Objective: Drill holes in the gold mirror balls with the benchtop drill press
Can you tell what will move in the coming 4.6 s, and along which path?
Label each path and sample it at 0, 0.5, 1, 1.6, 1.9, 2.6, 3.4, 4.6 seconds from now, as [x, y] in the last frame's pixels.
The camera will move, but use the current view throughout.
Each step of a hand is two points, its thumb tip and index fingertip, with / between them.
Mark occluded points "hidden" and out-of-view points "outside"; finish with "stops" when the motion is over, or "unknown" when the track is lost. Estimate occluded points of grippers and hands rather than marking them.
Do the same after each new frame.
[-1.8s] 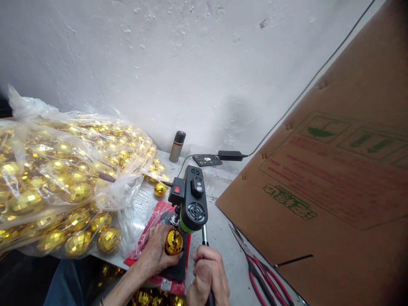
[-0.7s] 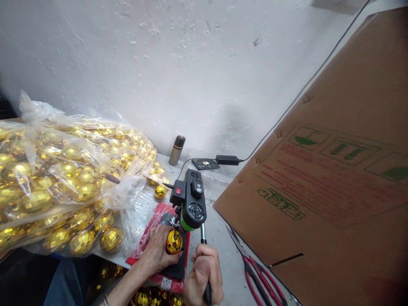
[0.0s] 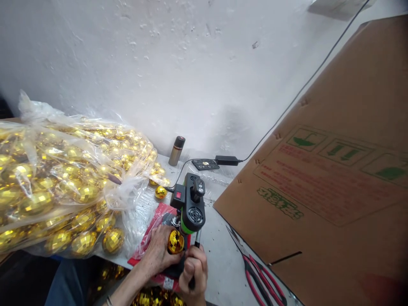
gold mirror ball: [176, 242] [172, 262] hidden hidden hidden hidden hidden hidden
gold mirror ball: [161, 192] [161, 192] [161, 194] [168, 233] [174, 239] stops
drill press lever with black grip: [194, 263] [219, 257] [216, 262] [223, 255] [223, 258] [210, 264] stops
left hand: [179, 251]/[177, 235] [169, 268]/[169, 226] [164, 200]/[165, 192] [175, 233]/[169, 227] [176, 247]/[173, 228] [176, 252]/[176, 233] stops
right hand: [193, 264]/[184, 268] [214, 239]/[201, 254] [211, 245]/[200, 265] [216, 236]/[206, 254] [216, 239]/[206, 254] [207, 257]/[194, 270] [209, 254]/[195, 271] [207, 259]/[192, 271]

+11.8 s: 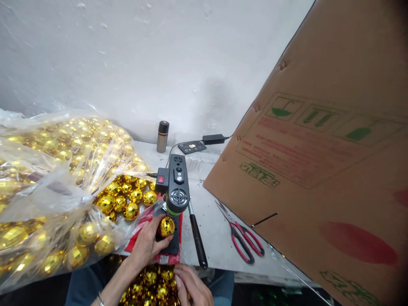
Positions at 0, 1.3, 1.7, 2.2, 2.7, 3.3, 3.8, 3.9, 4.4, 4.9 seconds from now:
gold mirror ball: [150, 198] [150, 198] [150, 198] [150, 198] [150, 198] [150, 198] [150, 198] [150, 198] [151, 204] [152, 206]
left hand: [167, 234]/[167, 217] [168, 236]/[169, 220] [168, 235]/[169, 220] [169, 235]/[169, 218] [169, 234]/[169, 217] [170, 234]/[168, 217] [153, 227]/[152, 212] [153, 208]/[154, 199] [154, 210]/[152, 200] [156, 208]/[154, 201]
right hand: [182, 278]/[174, 273] [190, 237]/[179, 246] [189, 236]/[179, 247] [189, 236]/[179, 246] [189, 236]/[179, 245] [190, 230]/[179, 240] [192, 225]/[181, 239] stops

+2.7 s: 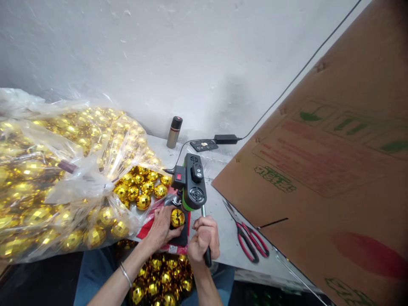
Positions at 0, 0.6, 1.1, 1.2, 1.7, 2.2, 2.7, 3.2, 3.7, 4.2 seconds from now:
gold mirror ball: [161, 191] [161, 191] [161, 191] [161, 191] [161, 196] [162, 198] [168, 211] [177, 218] stops
drill press lever with black grip: [206, 238] [209, 237] [212, 235] [212, 235] [212, 234] [212, 232] [218, 224] [217, 227] [206, 239] [205, 239]
left hand: [177, 226]/[177, 210] [178, 226]/[177, 211] [164, 218]/[163, 204] [163, 201]/[165, 191] [164, 202]/[162, 193] [166, 201]/[164, 193] [173, 212]/[168, 202] [179, 224]/[177, 209] stops
right hand: [203, 229]/[193, 237] [206, 224]/[195, 233] [209, 220]/[198, 232] [210, 220]/[198, 233] [210, 220]/[199, 233] [210, 220]/[199, 232] [216, 208]/[207, 227] [214, 213]/[205, 227] [204, 228]/[194, 237] [204, 230]/[193, 238]

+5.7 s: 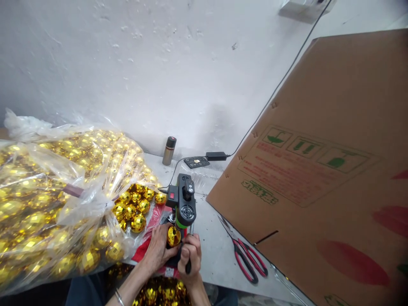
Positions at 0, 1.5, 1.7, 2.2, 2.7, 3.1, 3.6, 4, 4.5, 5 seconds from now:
gold mirror ball: [138, 224] [163, 233] [166, 235] [173, 236] [174, 237] [174, 236] [174, 237] [175, 237] [174, 236] [167, 263]
drill press lever with black grip: [189, 253] [209, 243] [209, 244] [208, 244] [201, 252] [201, 253] [201, 254] [201, 253] [193, 252] [207, 245]
left hand: [177, 243]/[175, 226] [168, 227]/[164, 229] [173, 235]/[166, 227] [176, 241]/[173, 228] [175, 242]/[172, 232] [176, 243]/[173, 232] [176, 242]/[173, 231] [175, 243]/[174, 229] [177, 243]/[174, 228] [167, 247]/[164, 219]
right hand: [191, 249]/[182, 253] [202, 230]/[195, 241] [202, 229]/[196, 241] [203, 230]/[195, 240] [199, 243]/[190, 252] [198, 244]/[189, 253] [198, 245]/[189, 253] [198, 244]/[187, 251] [193, 247]/[183, 253] [203, 230]/[193, 241]

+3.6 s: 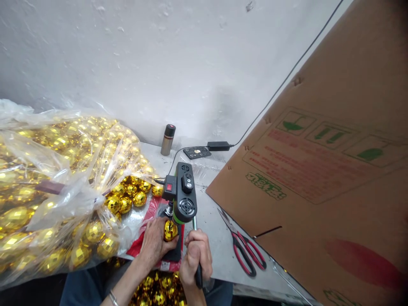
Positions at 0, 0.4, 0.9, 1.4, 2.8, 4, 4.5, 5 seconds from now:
gold mirror ball: [170, 230] [170, 231] [169, 229] [161, 259] hidden hidden hidden hidden
gold mirror ball: [140, 199] [140, 199] [140, 199] [140, 199] [169, 229] stops
drill press lever with black grip: [197, 254] [197, 253] [189, 251] [204, 248] [205, 248] [197, 253] [197, 253] [189, 253]
left hand: [173, 235]/[170, 224] [172, 235]/[171, 221] [173, 235]/[171, 221] [162, 240]/[160, 212] [172, 236]/[171, 220] [172, 237]/[171, 223] stops
right hand: [194, 244]/[183, 253] [194, 244]/[182, 250] [188, 246]/[177, 251] [199, 231]/[188, 242] [200, 232]/[189, 243] [193, 243]/[183, 251] [194, 244]/[183, 252] [188, 247]/[178, 250]

